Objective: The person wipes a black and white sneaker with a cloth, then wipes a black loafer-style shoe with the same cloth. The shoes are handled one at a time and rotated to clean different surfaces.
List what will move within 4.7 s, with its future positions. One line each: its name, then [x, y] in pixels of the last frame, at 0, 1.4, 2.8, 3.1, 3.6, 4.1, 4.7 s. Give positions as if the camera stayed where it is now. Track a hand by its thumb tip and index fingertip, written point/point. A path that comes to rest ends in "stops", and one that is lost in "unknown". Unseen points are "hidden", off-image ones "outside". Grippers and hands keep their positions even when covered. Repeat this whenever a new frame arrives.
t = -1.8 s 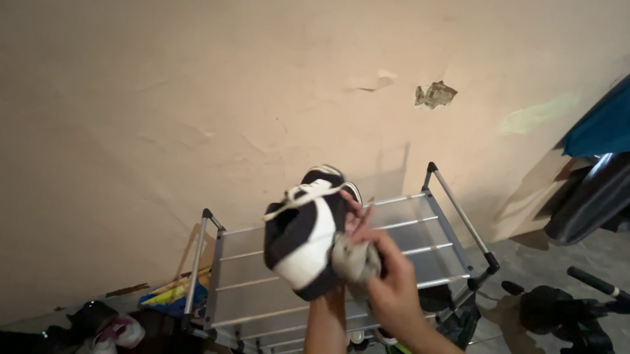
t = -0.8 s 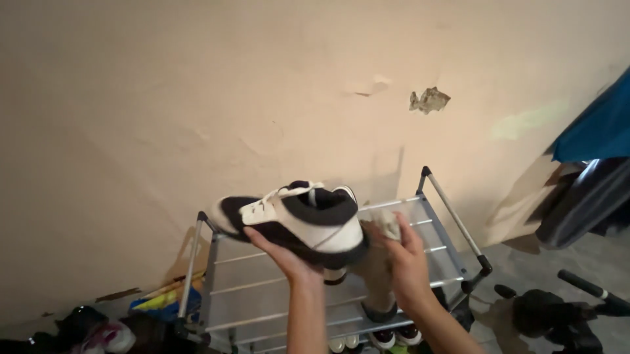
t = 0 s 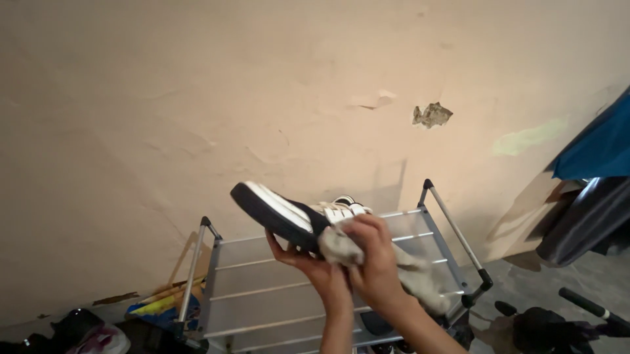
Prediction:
black and white sneaker: [300, 222] outside outside outside outside hidden hidden
black and white sneaker: [345, 204] [345, 204] [345, 204] [345, 204] [345, 204] [345, 204] [353, 225]
grey-beige cloth: [359, 254] outside hidden hidden outside [395, 322] [416, 229]
left hand: [337, 231]/[267, 234] [389, 334]/[359, 322] outside outside outside [364, 321]/[335, 292] [347, 219]/[353, 223]
right hand: [354, 253]/[352, 227] outside outside outside outside [385, 305]/[391, 296] [431, 183]/[420, 188]

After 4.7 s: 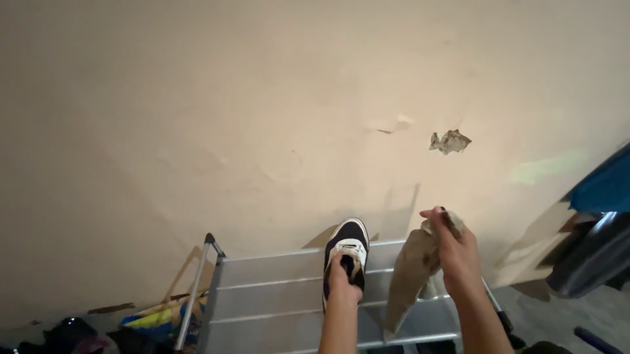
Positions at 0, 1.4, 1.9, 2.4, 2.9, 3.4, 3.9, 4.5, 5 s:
black and white sneaker: [345, 258] hidden hidden [312, 274] [317, 255] [327, 238] [318, 259] [313, 280] [329, 283]
grey-beige cloth: [418, 264] [395, 172] [407, 206] [418, 208] [432, 209] [420, 231] [393, 207] [352, 242] [367, 233]
right hand: [435, 208]/[422, 215] [377, 192]/[385, 173] [419, 187]/[398, 187] [412, 184]/[402, 179] [435, 172]/[428, 162] [431, 188]/[416, 185] [378, 213]/[372, 195] [333, 268]/[320, 237] [344, 242]/[340, 221]

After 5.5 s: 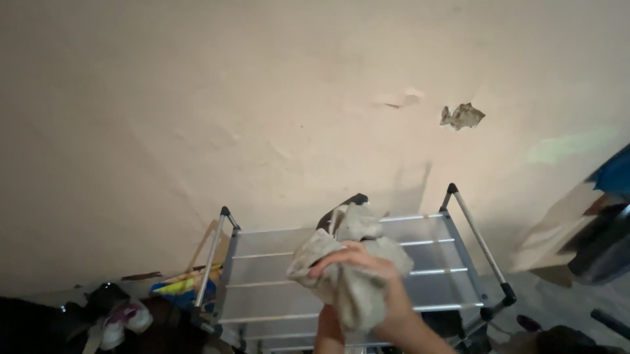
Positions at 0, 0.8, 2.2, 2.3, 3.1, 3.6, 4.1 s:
black and white sneaker: [343, 221] [333, 281] [327, 277] [325, 275] [302, 250] [316, 249] [317, 250]
grey-beige cloth: [349, 265] [371, 260] [358, 253] [344, 254] [356, 239] [366, 267] [370, 276]
left hand: [366, 290]/[366, 287] [380, 266]/[381, 263] [373, 282]/[368, 272] [373, 282]/[368, 269] [292, 267]/[345, 250] [291, 269]/[337, 240] [305, 262]/[346, 244]
right hand: [329, 302]/[316, 271] [348, 260]/[336, 249] [362, 231]/[352, 223] [337, 260]/[332, 236] [344, 270]/[329, 250] [351, 277]/[348, 247] [365, 279]/[360, 250]

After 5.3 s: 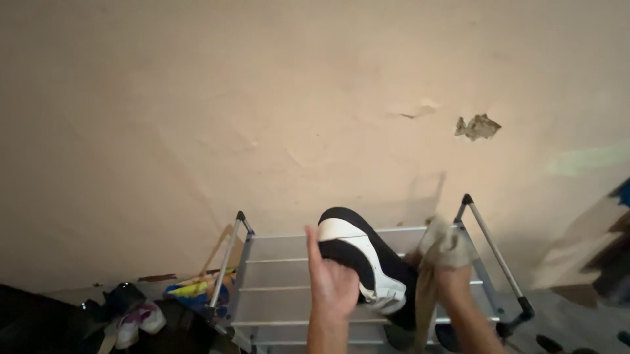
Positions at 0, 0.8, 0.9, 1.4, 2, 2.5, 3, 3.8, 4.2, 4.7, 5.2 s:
black and white sneaker: [366, 264] [354, 247] [360, 248] [373, 254] [365, 266] [344, 264] [346, 276] [346, 265] [345, 269] [356, 257] [379, 240]
grey-beige cloth: [441, 258] [424, 210] [445, 207] [427, 212] [394, 233] [374, 265] [379, 265] [397, 274] [390, 284] [411, 247] [430, 229]
left hand: [306, 227]/[344, 217] [340, 230]/[342, 245] [336, 225]/[341, 234] [366, 232]/[365, 249] [338, 221]/[352, 245] [336, 227]/[347, 252] [338, 229]/[357, 242] [338, 220]/[351, 232] [340, 226]/[341, 252] [318, 243]/[339, 263] [388, 251]/[367, 261]
right hand: [432, 240]/[436, 228] [415, 188]/[407, 194] [446, 175]/[430, 182] [422, 191]/[409, 195] [377, 236]/[366, 223] [360, 255]/[348, 209] [364, 264]/[351, 243] [377, 273]/[354, 229] [364, 262]/[351, 220] [411, 215]/[397, 192] [429, 205]/[424, 184]

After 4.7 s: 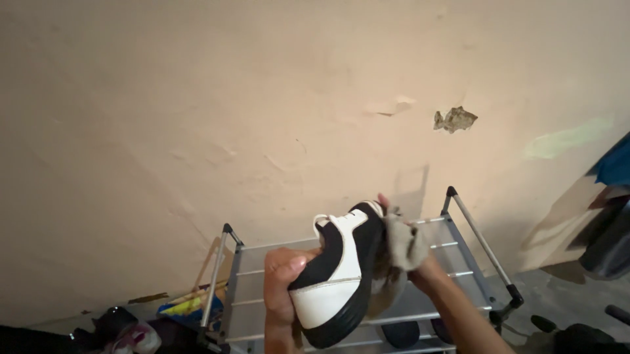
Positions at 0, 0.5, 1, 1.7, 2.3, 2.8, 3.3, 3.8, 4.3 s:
black and white sneaker: [340, 270] [368, 247] [355, 238] [316, 220] [314, 221] [311, 231] [322, 241] [321, 232] [335, 223]
grey-beige cloth: [401, 251] [417, 230] [426, 213] [357, 261] [375, 293] [366, 295] [350, 240] [360, 222] [352, 187]
left hand: [301, 261]/[324, 277] [376, 259]/[358, 270] [342, 235]/[356, 225] [311, 228]/[330, 217] [299, 229]/[314, 218] [298, 239]/[309, 226] [311, 250]/[321, 235] [322, 252]/[319, 232] [366, 246]/[367, 240]
right hand: [397, 219]/[382, 197] [413, 207]/[407, 186] [412, 194]/[415, 169] [349, 252]/[348, 231] [364, 291]/[354, 271] [360, 287]/[352, 266] [346, 247]/[333, 215] [361, 219]/[355, 202] [335, 195]/[352, 116]

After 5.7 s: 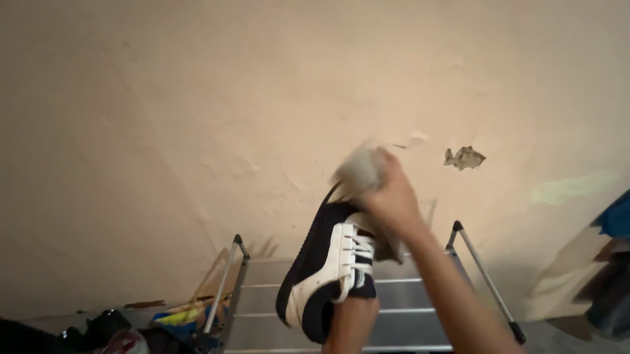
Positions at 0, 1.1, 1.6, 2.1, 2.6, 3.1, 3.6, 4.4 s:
black and white sneaker: [330, 261] [348, 238] [350, 239] [360, 255] [349, 246] [319, 236] [342, 271] [314, 248]
grey-beige cloth: [362, 177] [396, 178] [363, 182] [390, 182] [407, 197] [364, 303] [339, 201] [360, 171]
left hand: [369, 281]/[365, 261] [365, 277]/[361, 263] [369, 267]/[373, 272] [357, 278]/[361, 274] [341, 257]/[344, 245] [274, 234]/[313, 220] [293, 239]/[320, 226] [285, 247]/[310, 230]
right hand: [366, 176]/[367, 150] [405, 161]/[394, 164] [369, 174]/[375, 156] [393, 182]/[381, 159] [406, 166]/[385, 163] [368, 281]/[342, 266] [339, 196]/[337, 170] [367, 182]/[358, 164]

